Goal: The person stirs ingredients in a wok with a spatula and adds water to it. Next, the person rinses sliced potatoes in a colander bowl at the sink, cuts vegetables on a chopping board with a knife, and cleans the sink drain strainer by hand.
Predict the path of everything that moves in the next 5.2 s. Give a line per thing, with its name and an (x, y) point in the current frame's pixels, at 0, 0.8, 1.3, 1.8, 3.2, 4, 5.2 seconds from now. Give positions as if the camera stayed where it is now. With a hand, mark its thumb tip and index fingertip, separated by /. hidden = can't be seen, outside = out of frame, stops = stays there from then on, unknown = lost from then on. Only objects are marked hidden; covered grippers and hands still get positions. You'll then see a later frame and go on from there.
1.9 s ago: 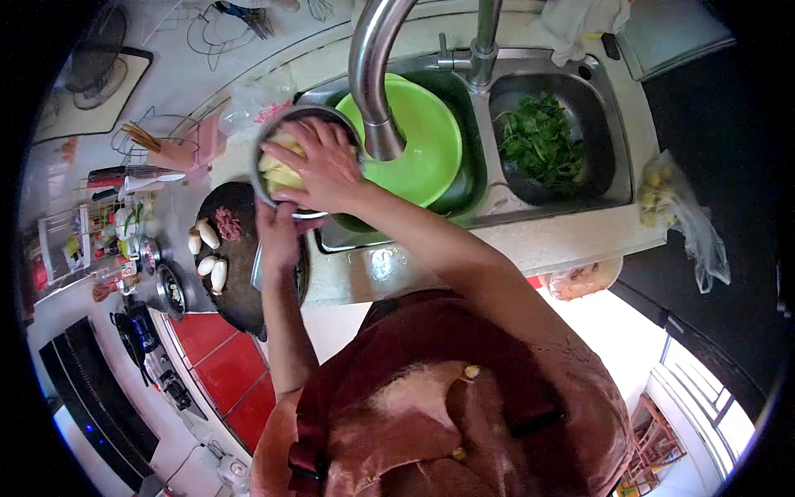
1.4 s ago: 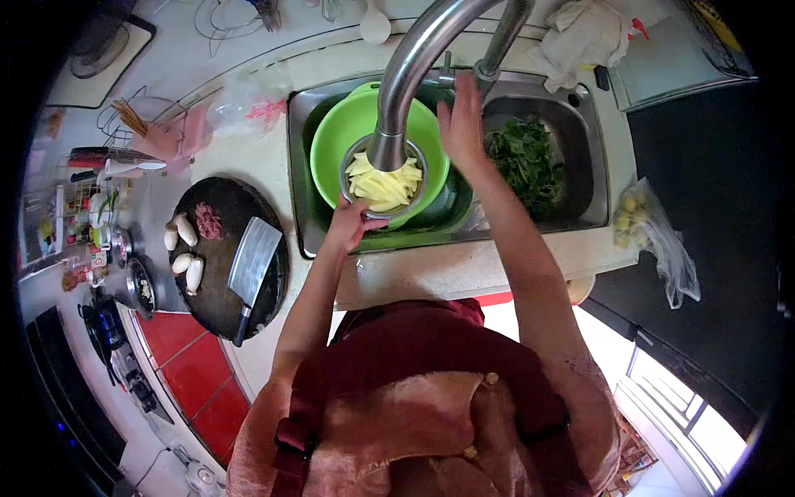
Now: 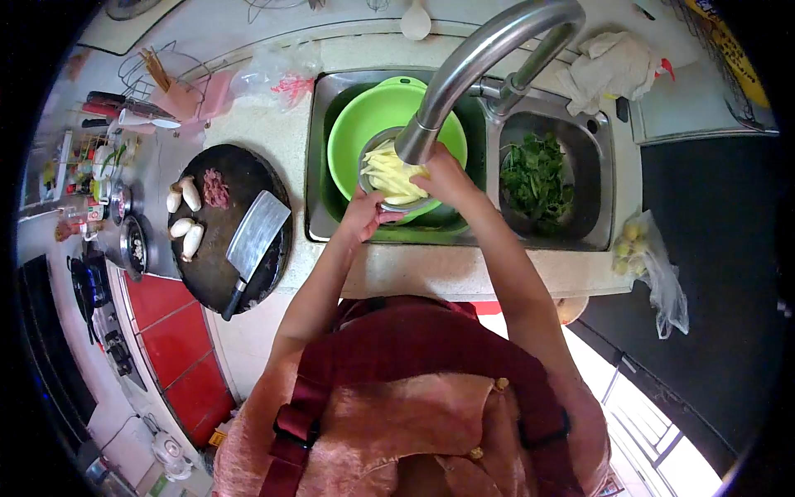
steel bowl of potato strips: (399, 170) (380, 166) (402, 170) (402, 171) (402, 171) (380, 172) (293, 142)
thick potato strip: hidden hidden hidden hidden (428, 180) hidden (316, 136)
metal faucet handle: (479, 86) (479, 86) (479, 86) (479, 86) (479, 86) (480, 84) (464, 80)
left hand: (387, 192)/(381, 174) (372, 196)/(366, 172) (390, 191)/(386, 171) (389, 193)/(384, 174) (388, 196)/(381, 176) (366, 202)/(357, 178) (300, 168)/(281, 153)
right hand: (415, 180)/(413, 146) (415, 186)/(427, 154) (431, 180)/(432, 152) (434, 166)/(432, 152) (444, 195)/(450, 184) (461, 92)/(462, 74) (317, 140)/(322, 135)

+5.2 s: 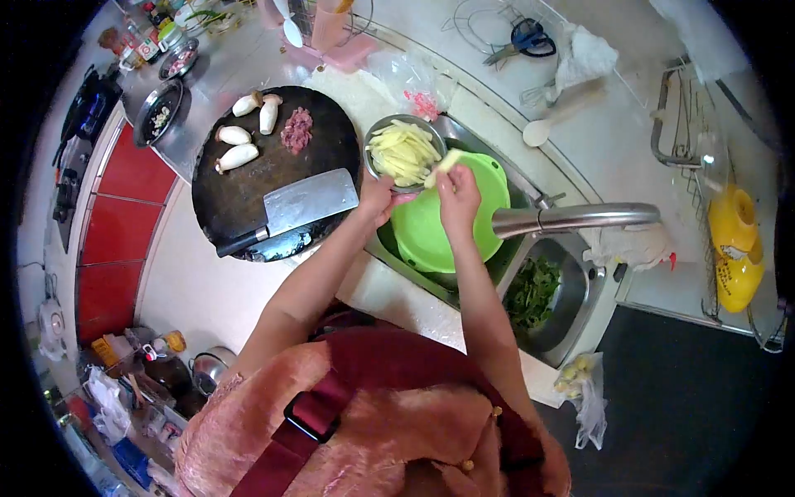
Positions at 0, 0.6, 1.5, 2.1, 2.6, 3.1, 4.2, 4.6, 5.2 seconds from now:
steel bowl of potato strips: (405, 153) (395, 129) stops
cleaver with black handle: (308, 201) (308, 201) (318, 203) (348, 189) (296, 212) (285, 224) (324, 177) stops
thick potato strip: (442, 169) (441, 201) (223, 192) (283, 218) (284, 219) (283, 215) (286, 218) (279, 184) (320, 150)
left hand: (398, 178)/(385, 152) (395, 171)/(398, 168) (211, 205)/(214, 197) (274, 214)/(265, 203) (275, 221)/(271, 215) (275, 222)/(271, 212) (276, 220)/(273, 212) (271, 181)/(288, 172) (327, 157)/(332, 140)
right hand: (442, 174)/(446, 172) (434, 213)/(438, 204) (247, 278)/(252, 257) (368, 263)/(378, 229) (330, 260)/(336, 250) (331, 266)/(331, 260) (343, 222)/(346, 229) (342, 225)/(346, 234) (298, 223)/(315, 227)

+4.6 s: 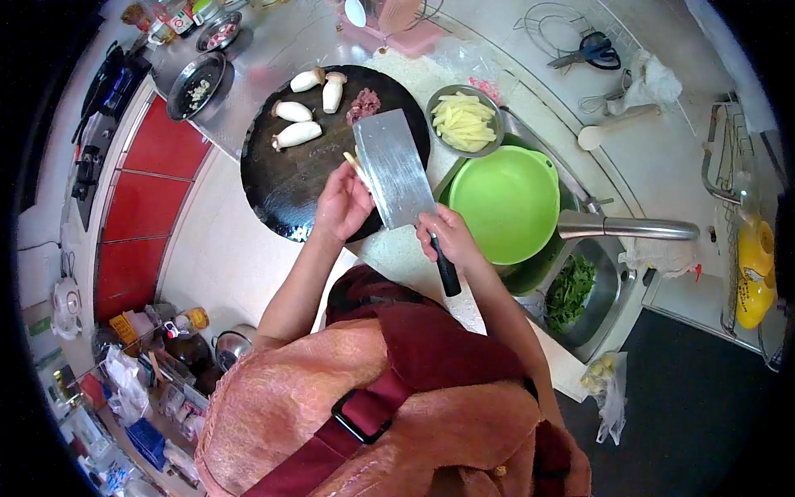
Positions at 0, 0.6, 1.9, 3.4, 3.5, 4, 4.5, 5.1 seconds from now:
steel bowl of potato strips: (465, 121) (465, 121) (498, 163) (580, 255) (582, 257) (541, 258) (482, 235) (391, 194)
green plastic basin: (503, 204) (503, 204) (503, 204) (503, 204) (503, 204) (503, 204) (503, 204) (519, 212)
cleaver with black handle: (394, 170) (400, 162) (449, 170) stops
thick potato strip: (356, 168) (403, 136) hidden hidden hidden hidden hidden hidden
left hand: (349, 163)/(366, 155) (412, 145)/(414, 127) (514, 186)/(520, 133) (579, 268)/(581, 225) (583, 269)/(583, 224) (547, 271)/(554, 235) (459, 214)/(456, 224) (342, 186)/(362, 186)
right hand: (422, 215)/(424, 224) (368, 209)/(382, 213) (499, 184)/(487, 180) (570, 286)/(596, 272) (572, 289)/(597, 275) (539, 283)/(531, 277) (519, 260)/(516, 251) (533, 240)/(541, 238)

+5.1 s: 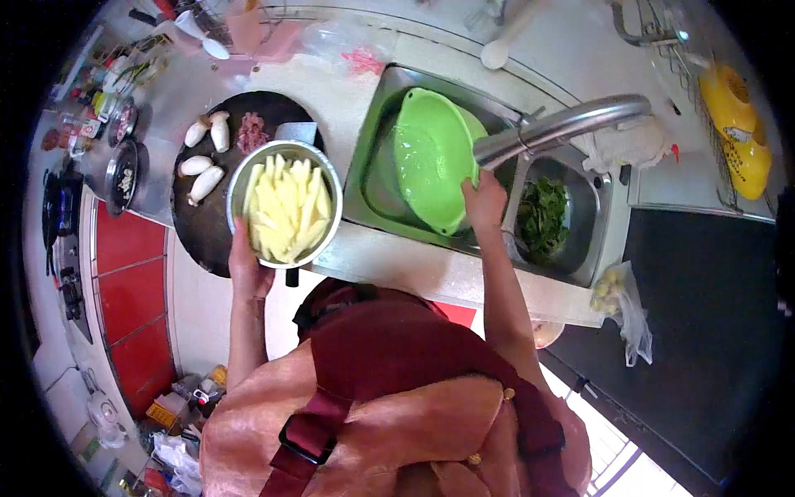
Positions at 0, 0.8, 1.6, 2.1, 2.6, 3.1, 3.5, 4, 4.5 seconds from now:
steel bowl of potato strips: (284, 204) (212, 181) (98, 230) (92, 179) stops
green plastic basin: (440, 160) (429, 240) (410, 267) (437, 283) (411, 314) (425, 478) outside outside hidden
left hand: (237, 218)/(262, 207) (180, 196)/(200, 180) (94, 247)/(102, 236) (101, 184)/(97, 175) (67, 199)/(63, 207) (151, 276)/(135, 246) (343, 387)/(347, 369) (352, 383)/(358, 360) (365, 311)/(370, 287)
right hand: (465, 184)/(475, 178) (494, 311)/(491, 309) (467, 349)/(477, 350) (416, 343)/(428, 334) (396, 364)/(397, 353) (387, 467)/(396, 459) outside outside (472, 416)/(475, 406)

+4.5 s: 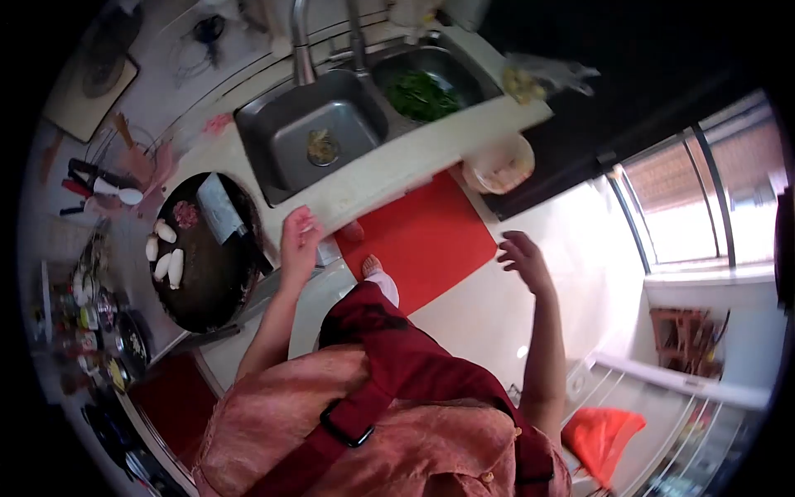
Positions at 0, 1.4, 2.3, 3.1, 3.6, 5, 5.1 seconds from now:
clump of vegetable scraps: (319, 139) (327, 148) (346, 146) (350, 166) (347, 136) hidden hidden
left hand: (318, 228)/(307, 210) (304, 191)/(302, 190) (307, 192)/(301, 188) (308, 189)/(304, 186) stops
right hand: (511, 244)/(507, 237) (336, 163)/(330, 153) (323, 135)/(316, 130) (345, 167)/(354, 174) (350, 140)/(352, 140) (345, 186)/(345, 187) (347, 189)/(349, 191)

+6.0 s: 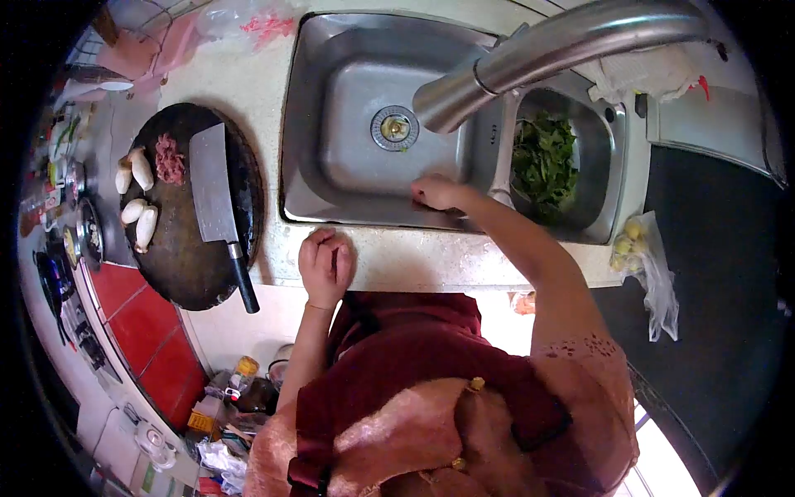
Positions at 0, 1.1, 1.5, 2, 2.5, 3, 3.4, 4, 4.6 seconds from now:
round metal drain strainer: (394, 128) (394, 128) (394, 128) (394, 128) (394, 128) (393, 128) (404, 139) (544, 309) (568, 312)
left hand: (345, 247)/(341, 242) (353, 246)/(347, 243) (351, 248)/(346, 245) (355, 248)/(349, 245) (349, 247)/(345, 243) (345, 249)/(342, 244) (347, 240)/(344, 228) (531, 299)/(536, 289) (531, 309)/(540, 293)
right hand: (416, 199)/(418, 196) (563, 278)/(561, 274) (449, 227)/(445, 222) (548, 269)/(549, 263) (466, 177)/(467, 170) (406, 117)/(411, 108) (407, 144)/(416, 130) (558, 326)/(555, 321) (559, 330)/(562, 331)

